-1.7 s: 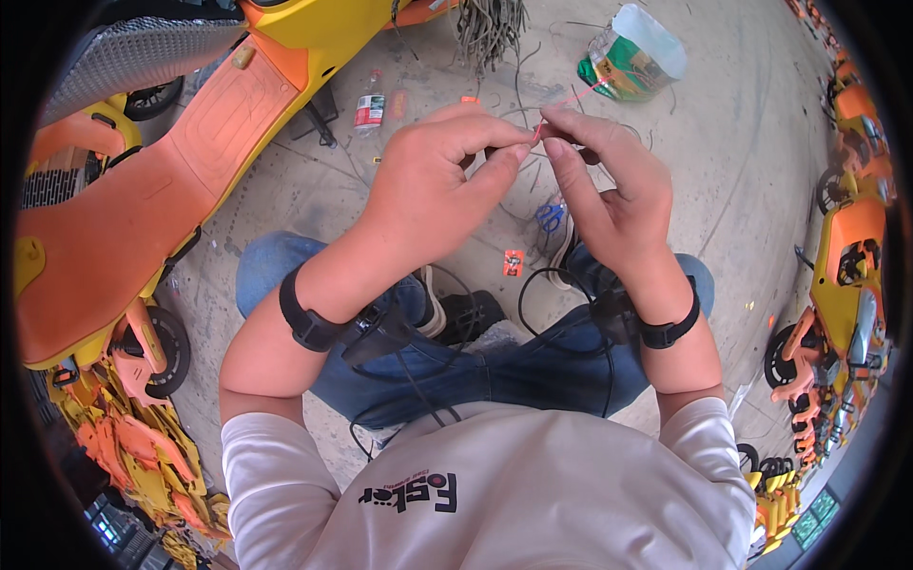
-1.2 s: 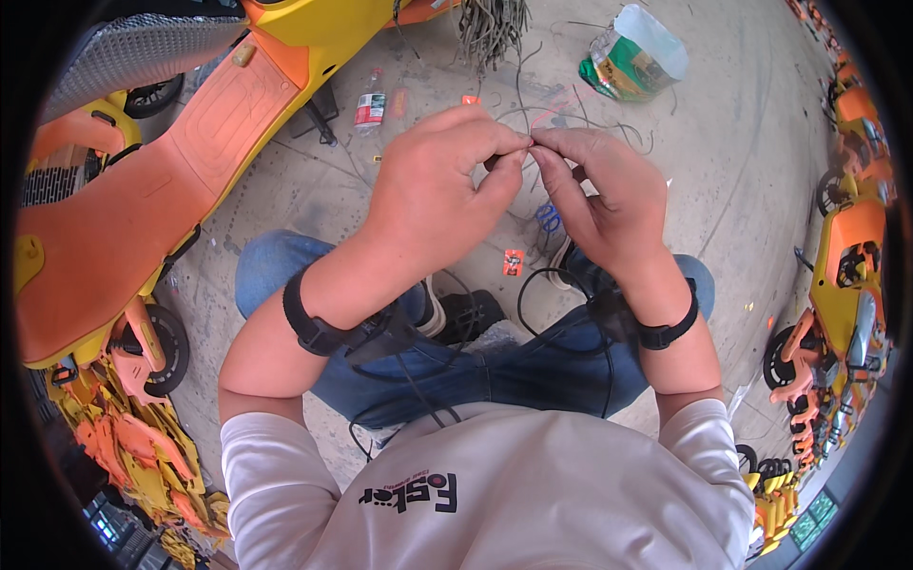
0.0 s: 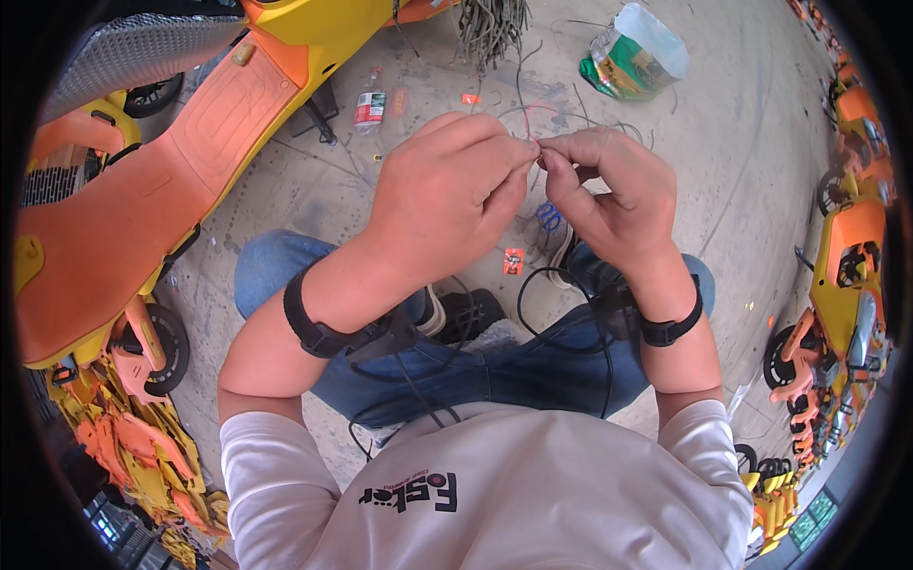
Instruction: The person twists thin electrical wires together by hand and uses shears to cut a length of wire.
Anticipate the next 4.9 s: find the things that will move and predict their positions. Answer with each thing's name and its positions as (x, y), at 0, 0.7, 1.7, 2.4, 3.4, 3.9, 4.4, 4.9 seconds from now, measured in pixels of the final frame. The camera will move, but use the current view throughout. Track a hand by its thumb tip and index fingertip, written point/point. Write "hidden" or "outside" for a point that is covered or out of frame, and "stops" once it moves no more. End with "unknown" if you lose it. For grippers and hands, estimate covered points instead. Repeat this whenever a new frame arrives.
thin red wire with stripped end: (536, 142) (559, 141) (508, 188) (571, 249) (585, 171) (541, 240) (553, 247) (574, 149)
left hand: (514, 162)/(527, 151) (522, 160)/(538, 148) (514, 125)/(507, 116) (518, 225)/(493, 233) (520, 166)/(510, 183) (495, 240)/(485, 239) (491, 255)/(483, 256) (491, 158)/(487, 169)
right hand: (551, 159)/(554, 149) (573, 141)/(579, 121) (532, 177)/(534, 186) (619, 217)/(618, 300) (673, 197)/(624, 246) (559, 245)/(581, 250) (571, 250)/(585, 250) (657, 162)/(616, 180)

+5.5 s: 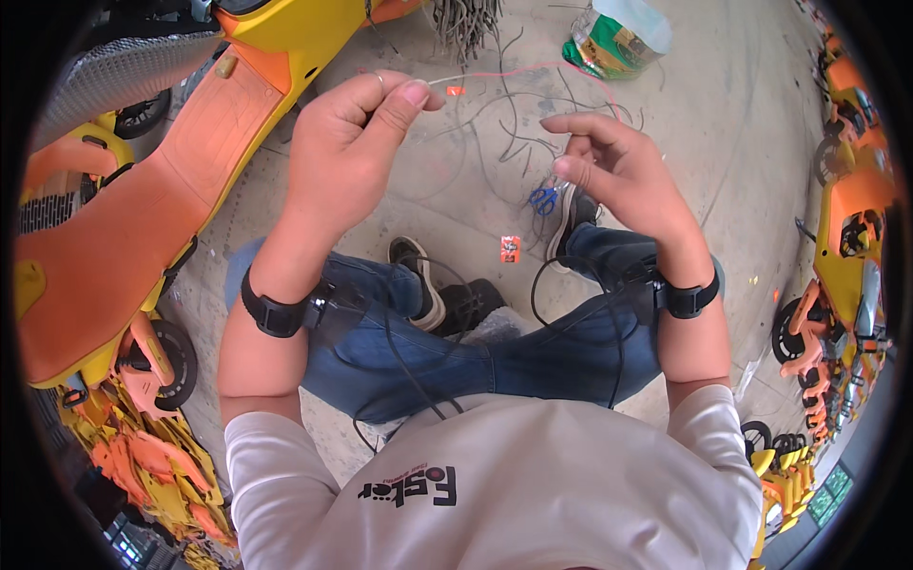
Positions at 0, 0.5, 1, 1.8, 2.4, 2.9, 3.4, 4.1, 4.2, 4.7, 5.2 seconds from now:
thin red wire with stripped end: (514, 71) (567, 128) (613, 113) (638, 101) (583, 135) (602, 141) (452, 62) (449, 112) (440, 110) (463, 49) (469, 45)
blue-handled scissors: (546, 195) (546, 195) (546, 195) (546, 195) (546, 195) (546, 195) (546, 195) (557, 186) (558, 175) (430, 27) (405, 87)
left hand: (418, 94)/(424, 107) (484, 165)/(492, 171) (432, 151)/(474, 136) (456, 184)/(447, 176) (544, 165)/(549, 139) (547, 164)/(567, 166) (422, 93)/(446, 95) (404, 145)/(411, 149) (402, 144)/(412, 146) (457, 90)/(465, 89) (483, 120)/(485, 105)
right hand: (567, 148)/(554, 134) (606, 102)/(567, 110) (671, 80)/(640, 97) (694, 78)/(671, 85) (643, 95)/(598, 120) (665, 94)/(606, 98) (550, 152)/(551, 166) (543, 198)/(558, 204) (549, 184)/(557, 192) (518, 78)/(518, 72) (551, 87)/(544, 99)

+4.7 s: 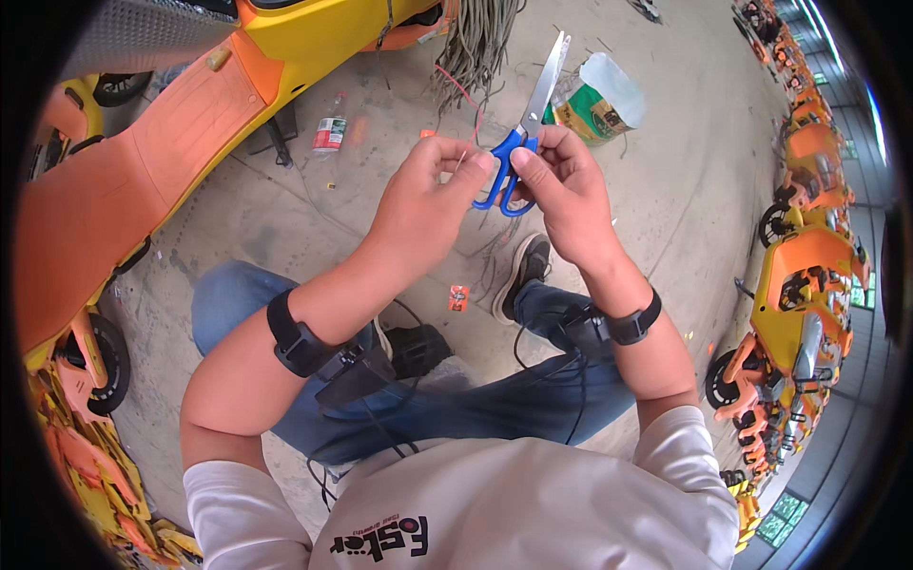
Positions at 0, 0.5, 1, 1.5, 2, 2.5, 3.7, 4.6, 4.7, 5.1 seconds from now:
thin red wire with stripped end: (475, 111) (487, 112) (501, 127) (475, 242) (495, 278) (482, 292) (478, 180) (520, 177) (524, 178) (529, 177)
blue-handled scissors: (525, 131) (519, 488) (518, 368) (498, 330) (481, 343) (463, 371) (495, 389) (630, 461) (638, 458) (642, 402)
left hand: (462, 152)/(465, 150) (484, 189)/(485, 173) (457, 142)/(470, 137) (433, 161)/(465, 150) (473, 211)/(478, 208) (461, 219)/(502, 144) (491, 194)/(497, 186) (498, 205)/(506, 203) (499, 206)/(508, 207) (498, 196)/(514, 200)
right hand: (518, 150)/(516, 142) (553, 170)/(541, 177) (537, 208)/(513, 226) (509, 245)/(500, 265) (501, 247)/(497, 234) (505, 245)/(502, 215) (522, 207)/(521, 180) (551, 210)/(547, 184) (554, 209)/(550, 183) (569, 201)/(562, 175)

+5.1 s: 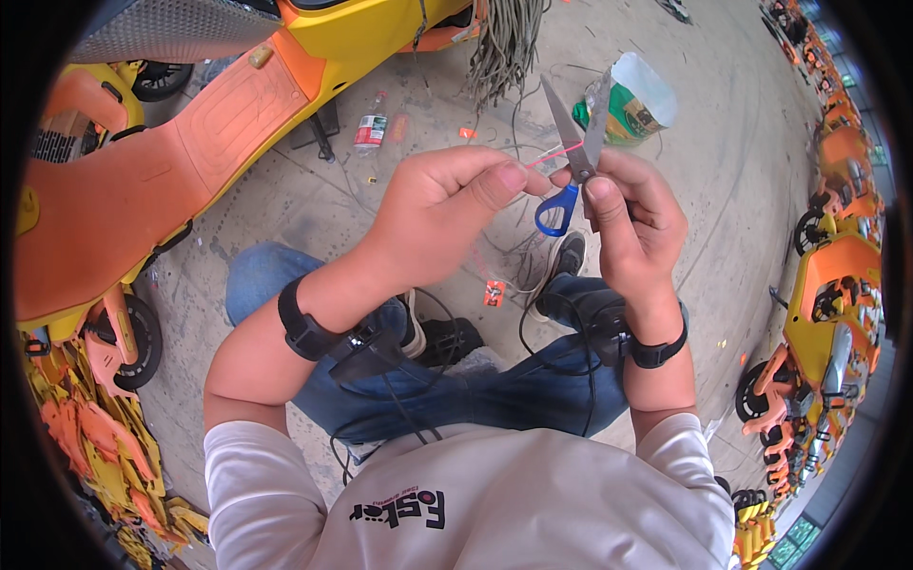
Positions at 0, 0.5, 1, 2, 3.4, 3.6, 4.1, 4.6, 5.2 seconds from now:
thin red wire with stripped end: (553, 154) (557, 167) (541, 177) (602, 155) (563, 195) (544, 217) (547, 174) (531, 159) (528, 171)
blue-handled scissors: (582, 171) (587, 170) (593, 179) (590, 185) (587, 202) (576, 207) (689, 157) (603, 176) (575, 204)
left hand: (525, 167)/(541, 177) (521, 175)/(548, 190) (488, 164)/(536, 200) (466, 188)/(496, 208) (477, 180)/(492, 180) (512, 207)/(517, 162) (509, 180)/(509, 184) (511, 162)/(513, 179) (516, 186)/(529, 184)
right hand: (594, 180)/(587, 157) (600, 181)/(594, 158) (605, 191)/(599, 166) (604, 193)/(594, 167) (562, 237)/(564, 188) (548, 247)/(551, 197) (690, 145)/(665, 138) (564, 177)/(553, 169) (545, 195)/(543, 169)

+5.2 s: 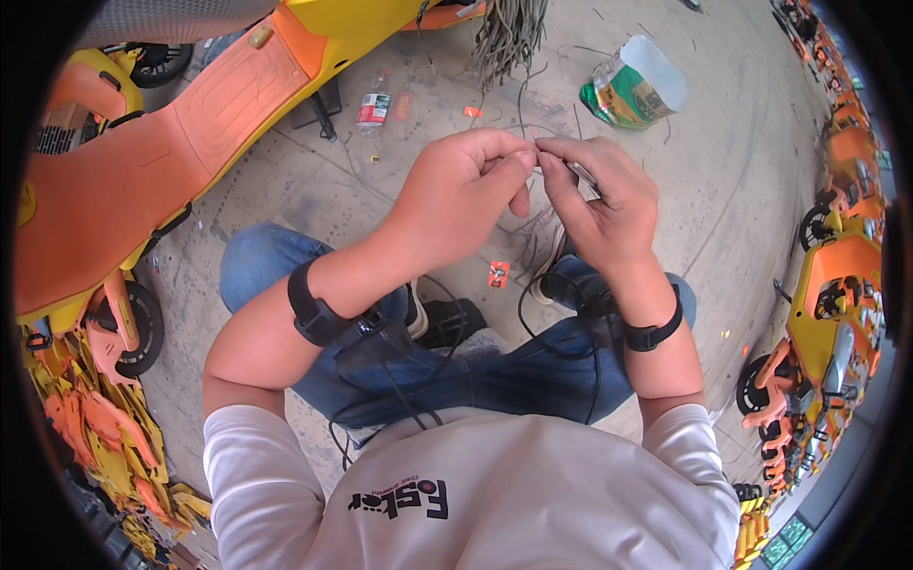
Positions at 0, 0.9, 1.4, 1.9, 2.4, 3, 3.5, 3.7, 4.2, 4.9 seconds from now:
thin red wire with stripped end: (536, 147) (549, 155) (541, 151) (542, 157) (536, 137) (535, 155) (537, 154) (546, 142) (551, 125) (515, 89)
blue-handled scissors: (585, 182) (632, 159) (583, 197) (570, 194) (619, 160) (573, 195) (565, 182) (577, 171) (598, 163) (576, 156)
left hand: (524, 162)/(536, 161) (520, 180)/(530, 178) (520, 174)/(527, 166) (521, 175)/(532, 165) (515, 170)/(527, 169) (520, 173)/(527, 159) (510, 185)/(529, 163) (509, 180)/(526, 165) (517, 165)/(527, 169) (507, 139)/(506, 132)
right hand: (553, 172)/(552, 145) (585, 146)/(590, 136) (550, 174)/(552, 155) (543, 175)/(554, 162) (575, 155)/(574, 154) (546, 176)/(549, 157) (538, 171)/(551, 158) (557, 153)/(571, 143) (562, 157)/(554, 145) (579, 128)/(539, 139)

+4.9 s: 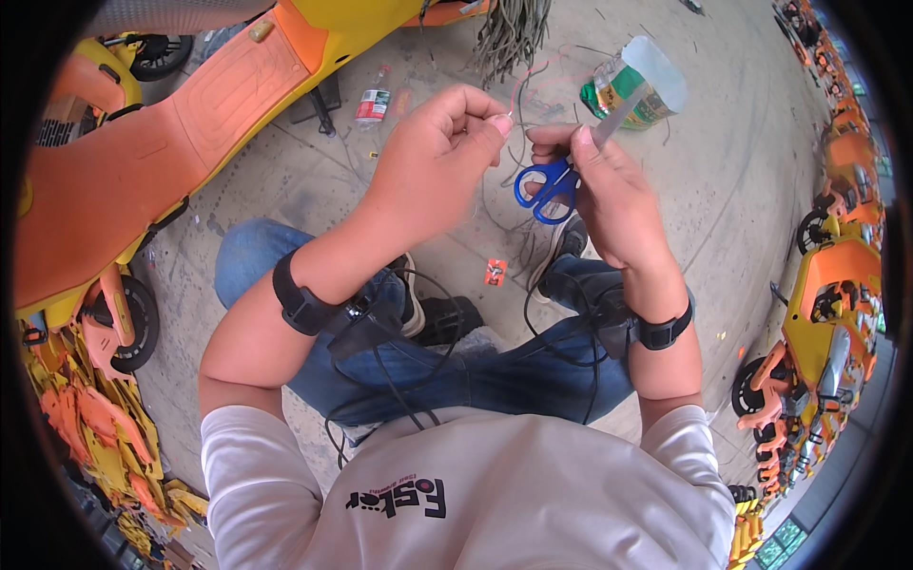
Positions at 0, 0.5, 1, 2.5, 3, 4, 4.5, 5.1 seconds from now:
thin red wire with stripped end: (519, 85) (510, 74) (460, 31) (518, 99) (537, 100) (489, 65) (499, 37) (568, 129)
blue-handled scissors: (579, 154) (536, 197) (523, 172) (530, 171) (573, 130) (774, 130) (596, 177) (531, 169)
left hand: (510, 135)/(509, 128) (518, 125)/(511, 129) (485, 80)/(492, 99) (481, 123)/(461, 43) (493, 177)/(503, 179) (411, 94)/(415, 112) (411, 51)/(427, 73) (461, 110)/(463, 119)
right hand: (582, 126)/(542, 136) (527, 170)/(497, 189) (564, 209)/(522, 169) (512, 229)/(514, 173) (542, 172)/(568, 127) (754, 123)/(733, 109) (588, 254)/(557, 178) (500, 251)/(525, 178)

